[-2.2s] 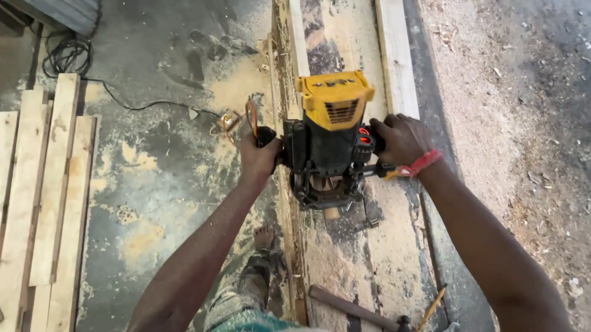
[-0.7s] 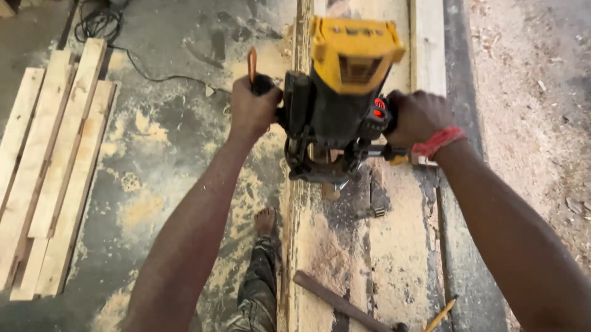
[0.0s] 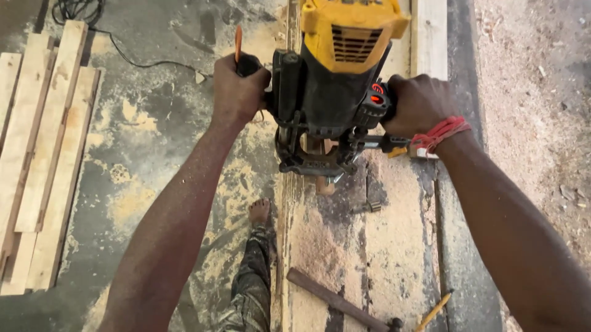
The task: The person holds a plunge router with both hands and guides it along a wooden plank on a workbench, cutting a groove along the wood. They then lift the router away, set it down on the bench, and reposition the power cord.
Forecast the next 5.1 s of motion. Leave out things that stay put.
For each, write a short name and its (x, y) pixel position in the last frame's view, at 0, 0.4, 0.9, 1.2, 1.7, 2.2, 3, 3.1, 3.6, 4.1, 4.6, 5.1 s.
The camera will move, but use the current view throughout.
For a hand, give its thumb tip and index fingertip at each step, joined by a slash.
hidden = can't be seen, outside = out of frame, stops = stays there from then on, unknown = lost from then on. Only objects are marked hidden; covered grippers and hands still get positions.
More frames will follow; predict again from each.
yellow and black plunge router: (334, 85) (336, 77) (341, 74) (345, 74) (344, 78) (338, 78) (329, 76) (329, 76) (327, 75) (328, 73) (329, 71) (322, 45)
orange power cord: (238, 41) (240, 32) (244, 25) (247, 22) (245, 28) (241, 32) (235, 37) (235, 37) (235, 36) (236, 35) (236, 33) (256, 94)
left hand: (265, 73)/(258, 73) (265, 64)/(255, 61) (270, 60)/(259, 56) (271, 61)/(263, 56) (269, 64)/(258, 58) (265, 69)/(260, 63) (259, 69)/(254, 64) (259, 68)/(254, 64) (259, 68)/(252, 61) (259, 66)/(253, 62) (260, 63)/(256, 60) (270, 18)/(266, 29)
right hand: (387, 117)/(393, 101) (386, 110)/(394, 96) (387, 107)/(401, 95) (387, 106)/(406, 95) (387, 108)/(404, 96) (381, 108)/(397, 95) (374, 101)/(385, 92) (374, 102)/(385, 90) (371, 98)/(383, 88) (374, 99)/(385, 86) (373, 97)/(386, 86) (374, 71)/(383, 61)

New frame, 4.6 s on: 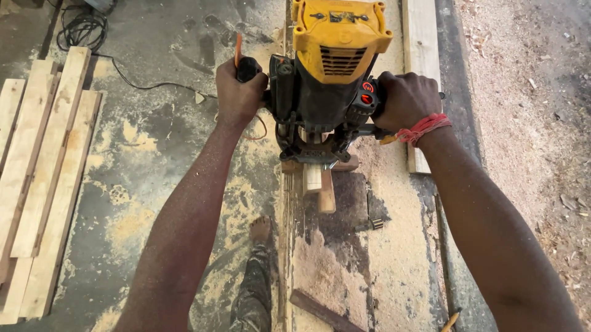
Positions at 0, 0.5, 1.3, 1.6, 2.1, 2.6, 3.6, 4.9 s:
yellow and black plunge router: (328, 82) (320, 58) (327, 107) (328, 109) (330, 117) (330, 125) stops
orange power cord: (237, 48) (257, 107) (232, 71) (235, 74) (237, 82) (235, 90) (231, 98) (233, 99)
left hand: (261, 77)/(257, 74) (269, 35)/(266, 45) (259, 98)/(249, 100) (260, 102)/(251, 103) (261, 110)/(253, 107) (258, 121)/(252, 118) (257, 126)/(251, 121) (262, 119)/(256, 113)
right hand: (372, 106)/(384, 96) (371, 82)/(379, 72) (378, 139)/(382, 124) (372, 140)/(384, 126) (378, 144)/(386, 129) (366, 153)/(389, 138) (374, 155)/(388, 141) (372, 143)/(387, 133)

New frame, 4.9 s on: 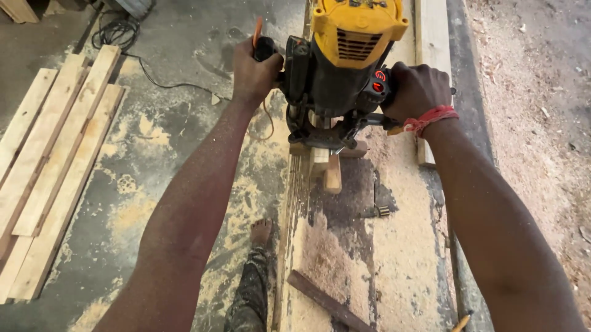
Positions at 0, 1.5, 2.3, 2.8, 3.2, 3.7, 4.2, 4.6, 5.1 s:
yellow and black plunge router: (339, 72) (346, 55) (345, 86) (349, 105) (342, 106) (346, 108) (347, 108) (344, 107) (340, 108)
orange power cord: (258, 32) (278, 96) (265, 51) (264, 63) (257, 68) (258, 70) (257, 68) (258, 69) (256, 73)
left hand: (281, 55)/(276, 51) (294, 30)/(289, 43) (285, 74)/(278, 74) (284, 92)/(277, 89) (280, 95)/(272, 90) (282, 99)/(275, 95) (277, 100)/(277, 95) (274, 103)/(276, 91) (274, 106)/(276, 94)
right hand: (380, 94)/(394, 86) (392, 82)/(398, 73) (392, 116)/(400, 104) (382, 127)/(403, 117) (378, 125)/(401, 118) (369, 133)/(397, 112) (382, 127)/(395, 107) (368, 129)/(397, 111) (376, 125)/(398, 120)

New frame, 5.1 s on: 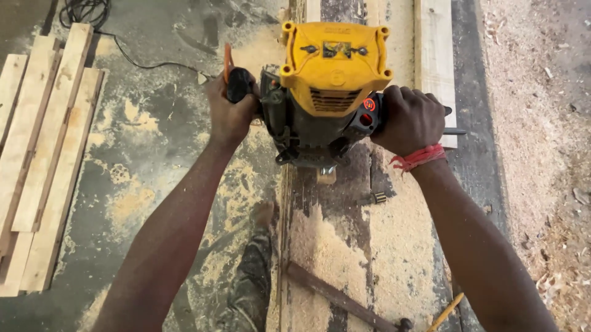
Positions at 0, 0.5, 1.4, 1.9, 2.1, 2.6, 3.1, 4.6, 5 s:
yellow and black plunge router: (325, 97) (330, 88) (330, 72) (330, 66) (330, 65) (331, 60) (332, 54) (336, 37) (337, 34)
orange power cord: (227, 61) (230, 55) (251, 127) (251, 124) (252, 122) (254, 119) (255, 114) (253, 103) (251, 100)
left hand: (251, 98)/(253, 84) (258, 81)/(253, 75) (257, 62)/(257, 63) (258, 52)/(255, 48) (259, 50)/(256, 47) (260, 44)/(256, 43) (261, 35)/(258, 35) (261, 27)/(258, 23) (261, 22)/(258, 19)
right hand: (366, 114)/(390, 107) (369, 113)/(392, 101) (380, 98)/(395, 82) (381, 89)/(395, 74) (381, 84)/(395, 71) (380, 78)/(397, 65) (384, 74)/(397, 58) (388, 66)/(399, 51) (389, 63)/(399, 48)

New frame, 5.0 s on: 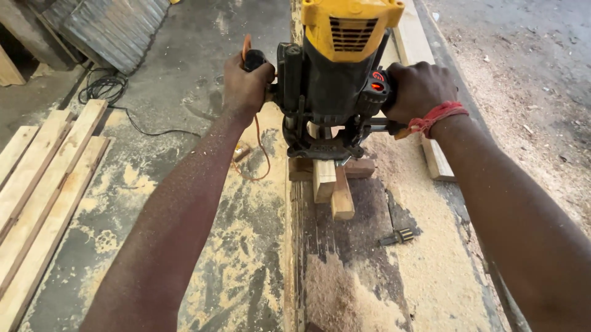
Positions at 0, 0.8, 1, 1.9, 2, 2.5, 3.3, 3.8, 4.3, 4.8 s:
yellow and black plunge router: (335, 76) (328, 34) (325, 17) (323, 27) (326, 31) (435, 266) outside outside outside outside
orange power cord: (259, 138) (261, 128) (263, 125) (270, 148) (267, 147) (270, 204) (321, 269) (329, 296) (250, 191) (250, 191)
left hand: (269, 68)/(265, 67) (278, 14)/(276, 27) (275, 15)/(274, 25) (266, 40)/(266, 31) (269, 47)/(272, 41) (343, 241)/(340, 245) (442, 258)/(446, 307) (345, 271)/(333, 293) (307, 199)/(305, 226) (338, 141)/(362, 161)
right hand: (385, 99)/(391, 86) (377, 64)/(384, 52) (379, 54)/(384, 46) (384, 58)/(386, 43) (384, 63)/(390, 51) outside/(487, 320) outside outside outside (338, 162)/(342, 188)

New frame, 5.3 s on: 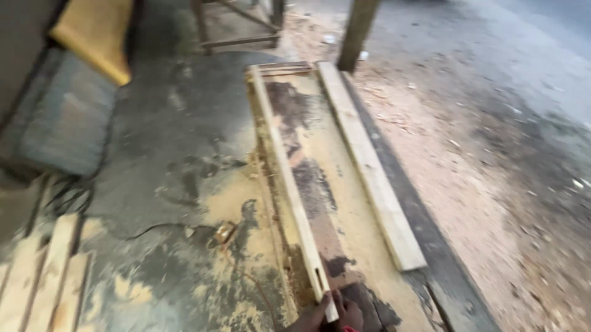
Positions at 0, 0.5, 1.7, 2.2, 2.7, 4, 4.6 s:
yellow and black plunge router: outside outside outside outside outside (281, 122) (285, 134)
orange power cord: (260, 290) hidden outside (349, 330) (324, 318) (223, 133) (227, 144)
left hand: (333, 277)/(348, 284) (335, 288)/(321, 283) outside outside outside (245, 133)/(240, 125) (249, 140)/(244, 132)
right hand: (329, 277)/(328, 295) (346, 288)/(344, 305) outside outside outside (315, 136)/(310, 122) (322, 138)/(314, 123)

